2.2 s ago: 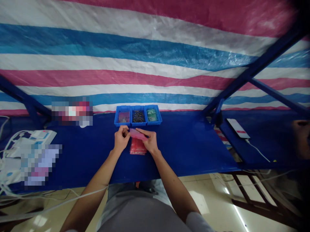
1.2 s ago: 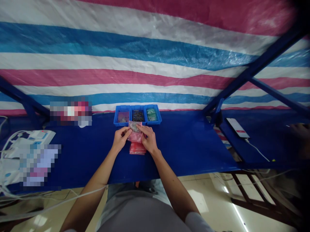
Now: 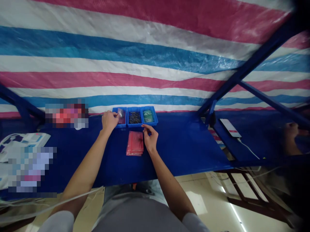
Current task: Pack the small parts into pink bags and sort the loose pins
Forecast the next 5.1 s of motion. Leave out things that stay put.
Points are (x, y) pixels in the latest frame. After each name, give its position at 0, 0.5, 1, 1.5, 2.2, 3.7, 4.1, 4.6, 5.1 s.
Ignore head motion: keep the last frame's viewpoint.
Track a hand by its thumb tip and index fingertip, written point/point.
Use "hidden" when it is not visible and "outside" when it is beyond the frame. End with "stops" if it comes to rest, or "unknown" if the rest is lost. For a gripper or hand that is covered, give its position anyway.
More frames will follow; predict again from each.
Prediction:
pink bag with small parts: (135, 142) (135, 142) (133, 141) (121, 136) (123, 130) (130, 129) stops
left hand: (120, 114)/(118, 115) (121, 119)/(119, 116) (122, 125)/(125, 124) (132, 135)/(128, 123) (123, 131)/(127, 122) (130, 133)/(128, 139) (131, 134)/(130, 139) stops
right hand: (146, 128)/(142, 125) (146, 128)/(144, 129) (140, 133)/(141, 129) (138, 131)/(140, 127) (139, 131)/(137, 131) (134, 132)/(135, 136) (133, 135)/(134, 134) (133, 136)/(135, 137) (133, 136)/(134, 138)

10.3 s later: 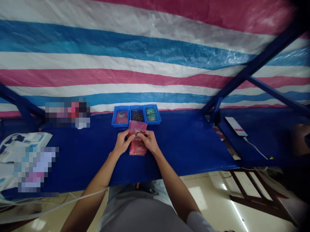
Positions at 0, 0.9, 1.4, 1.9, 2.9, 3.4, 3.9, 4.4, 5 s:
left hand: (134, 135)/(136, 133) (135, 135)/(135, 135) (134, 135)/(136, 133) (133, 134)/(135, 135) (134, 134)/(134, 137) (134, 135)/(133, 139) (134, 135)/(134, 137) (133, 135)/(135, 135) (135, 135)/(136, 133)
right hand: (137, 134)/(139, 139) (137, 134)/(135, 133) (137, 134)/(134, 135) (136, 135)/(134, 133) (137, 134)/(136, 135) (136, 136)/(137, 139) (135, 137)/(136, 139) (136, 135)/(134, 137) (137, 134)/(134, 133)

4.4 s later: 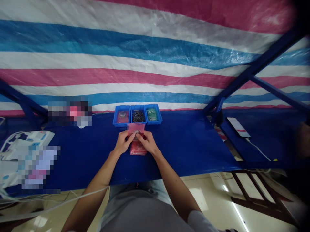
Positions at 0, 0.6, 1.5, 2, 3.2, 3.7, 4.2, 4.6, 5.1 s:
pink bag with small parts: (136, 131) (136, 131) (136, 130) (136, 131) (140, 128) (129, 120) (122, 116) stops
left hand: (134, 135)/(136, 135) (136, 135)/(137, 133) (134, 134)/(134, 138) (133, 133)/(134, 137) (134, 133)/(134, 135) (125, 126)/(124, 126) (119, 119)/(118, 115) (120, 116)/(120, 113) (136, 133)/(137, 132)
right hand: (137, 135)/(135, 137) (138, 133)/(135, 132) (138, 133)/(136, 133) (137, 134)/(135, 132) (139, 132)/(138, 132) (142, 129)/(141, 129) (146, 127)/(144, 130) (146, 127)/(145, 129) (143, 132)/(144, 130)

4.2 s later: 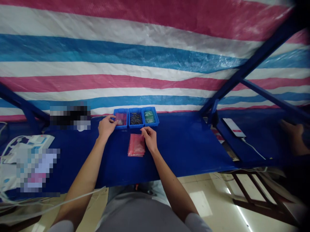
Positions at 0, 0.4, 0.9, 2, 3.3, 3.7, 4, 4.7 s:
pink bag with small parts: (137, 144) (137, 144) (136, 144) (134, 135) (132, 136) (135, 139) stops
left hand: (118, 121)/(116, 118) (119, 119)/(119, 116) (134, 135)/(135, 134) (131, 135)/(131, 137) (132, 134)/(129, 127) (133, 135)/(131, 140) stops
right hand: (143, 129)/(141, 132) (143, 129)/(143, 131) (140, 134)/(142, 132) (146, 128)/(142, 127) (136, 135)/(140, 138) (136, 136)/(136, 138) (135, 137)/(135, 139) (134, 138)/(135, 141)

